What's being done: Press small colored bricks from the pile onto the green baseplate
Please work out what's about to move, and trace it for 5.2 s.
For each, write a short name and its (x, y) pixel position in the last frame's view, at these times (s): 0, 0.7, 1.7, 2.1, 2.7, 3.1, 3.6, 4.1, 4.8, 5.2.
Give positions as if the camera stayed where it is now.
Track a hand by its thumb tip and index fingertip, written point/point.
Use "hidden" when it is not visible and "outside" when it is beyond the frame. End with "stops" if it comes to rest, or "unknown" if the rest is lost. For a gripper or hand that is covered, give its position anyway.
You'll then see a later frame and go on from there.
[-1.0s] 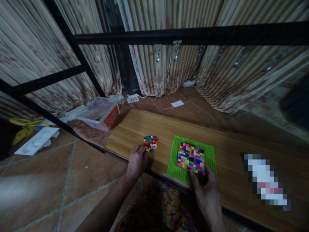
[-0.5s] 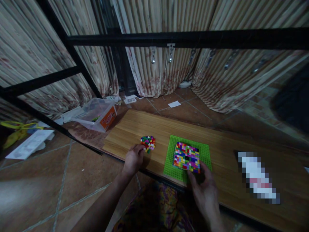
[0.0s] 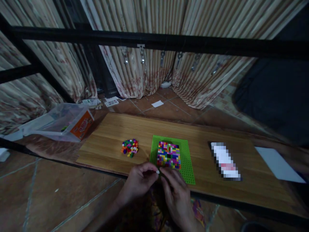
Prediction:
small pale brick: (158, 172) hidden (162, 145) (161, 143) hidden hidden hidden hidden hidden hidden
small pink brick: hidden hidden hidden hidden hidden hidden hidden hidden (142, 153) (155, 162)
left hand: (159, 175)/(160, 175) (164, 174)/(160, 173) (158, 143)/(160, 139) (159, 143)/(163, 140) (162, 144)/(165, 141) (162, 144)/(165, 141) (150, 141)/(153, 138) (127, 150)/(129, 146) (142, 154)/(144, 154) (154, 164)/(155, 164)
right hand: (165, 180)/(159, 169) (165, 176)/(158, 172) (165, 146)/(163, 145) (163, 144)/(163, 143) (164, 145)/(163, 143) (163, 144)/(162, 143) (163, 145)/(162, 144) (172, 150)/(170, 148) (162, 160)/(159, 158) (157, 162)/(153, 162)

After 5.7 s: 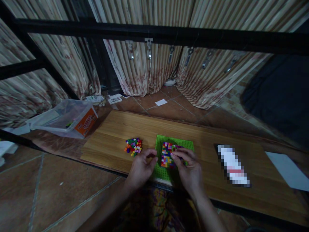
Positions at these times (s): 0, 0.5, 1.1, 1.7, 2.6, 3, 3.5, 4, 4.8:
small pink brick: (171, 153) (168, 146) (169, 144) (169, 144) hidden hidden hidden hidden hidden
small green brick: hidden hidden hidden hidden hidden hidden (137, 157) (158, 161) (173, 147)
left hand: (156, 158)/(158, 154) (164, 142)/(167, 137) (166, 143)/(169, 139) (168, 145)/(171, 142) (130, 157)/(134, 155) (125, 161)/(129, 157) (127, 160)/(130, 158) (158, 157)/(160, 164) (161, 141)/(163, 141)
right hand: (174, 155)/(171, 154) (170, 146)/(169, 144) (169, 145)/(169, 143) (169, 146)/(168, 144) (155, 161)/(151, 159) (134, 159)/(135, 158) (140, 160)/(139, 162) (159, 164)/(157, 161) (174, 148)/(172, 146)

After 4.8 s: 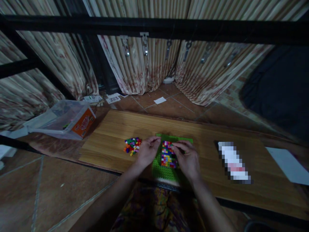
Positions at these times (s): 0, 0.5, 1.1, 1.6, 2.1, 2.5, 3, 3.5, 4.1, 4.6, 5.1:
left hand: (161, 140)/(163, 140) (167, 141)/(171, 141) (168, 143)/(172, 143) (168, 143)/(172, 141) (133, 162)/(138, 161) (129, 166)/(135, 163) (131, 163)/(137, 159) (141, 161)/(141, 166) (153, 157)/(152, 161) stops
right hand: (173, 146)/(172, 145) (171, 145)/(170, 145) (171, 144)/(172, 147) (174, 147)/(174, 148) (148, 156)/(145, 156) (142, 151)/(139, 149) (140, 154)/(136, 153) (142, 162)/(139, 167) (178, 150)/(174, 147) (172, 145)/(172, 144) (170, 145)/(171, 141)

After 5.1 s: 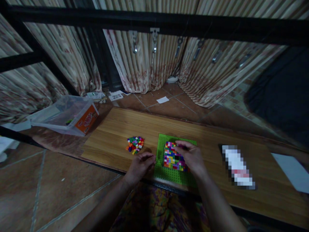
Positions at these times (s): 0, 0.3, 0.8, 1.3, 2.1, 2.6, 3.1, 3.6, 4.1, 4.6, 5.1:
small magenta brick: hidden hidden (156, 156) (162, 160) (167, 164) (176, 149) (174, 150) (174, 149) stops
left hand: (158, 157)/(155, 162) (158, 157)/(155, 162) (159, 157)/(159, 156) (164, 162)/(168, 159) (167, 167)/(172, 160) (164, 152)/(169, 146) (167, 155)/(174, 148) (168, 156)/(175, 147) stops
right hand: (174, 146)/(175, 142) (173, 147)/(174, 142) (179, 147)/(180, 141) (166, 163)/(162, 158) (170, 167)/(163, 166) (178, 149)/(174, 149) (176, 149)/(174, 150) (177, 149)/(175, 150) stops

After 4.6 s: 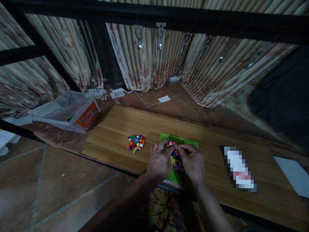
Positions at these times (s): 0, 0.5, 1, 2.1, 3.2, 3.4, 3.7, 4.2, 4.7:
small yellow-green brick: hidden hidden hidden hidden (174, 160) (184, 146) (179, 143) stops
small white brick: hidden hidden hidden (145, 146) (170, 161) (165, 155) (162, 155) stops
left hand: (169, 156)/(175, 147) (170, 156)/(175, 147) (169, 156)/(175, 147) (145, 147)/(146, 145) (173, 164)/(171, 163) (168, 159)/(165, 159) (163, 157)/(162, 158) stops
right hand: (180, 147)/(177, 147) (179, 147)/(176, 147) (178, 147)/(176, 148) (182, 157)/(181, 156) (177, 158)/(176, 156) (185, 147)/(183, 144) (180, 144)/(177, 140) stops

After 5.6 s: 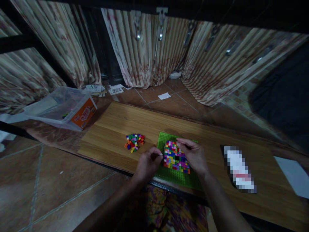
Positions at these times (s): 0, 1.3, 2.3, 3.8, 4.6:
small white brick: (161, 155) (163, 150) (178, 147) hidden hidden
left hand: (162, 157)/(162, 157) (163, 152)/(164, 146) (177, 144)/(180, 145) (155, 153)/(158, 152) (150, 164)/(154, 164)
right hand: (177, 143)/(176, 139) (184, 148)/(181, 148) (180, 146)/(180, 148) (149, 183)/(146, 186) (152, 176)/(151, 181)

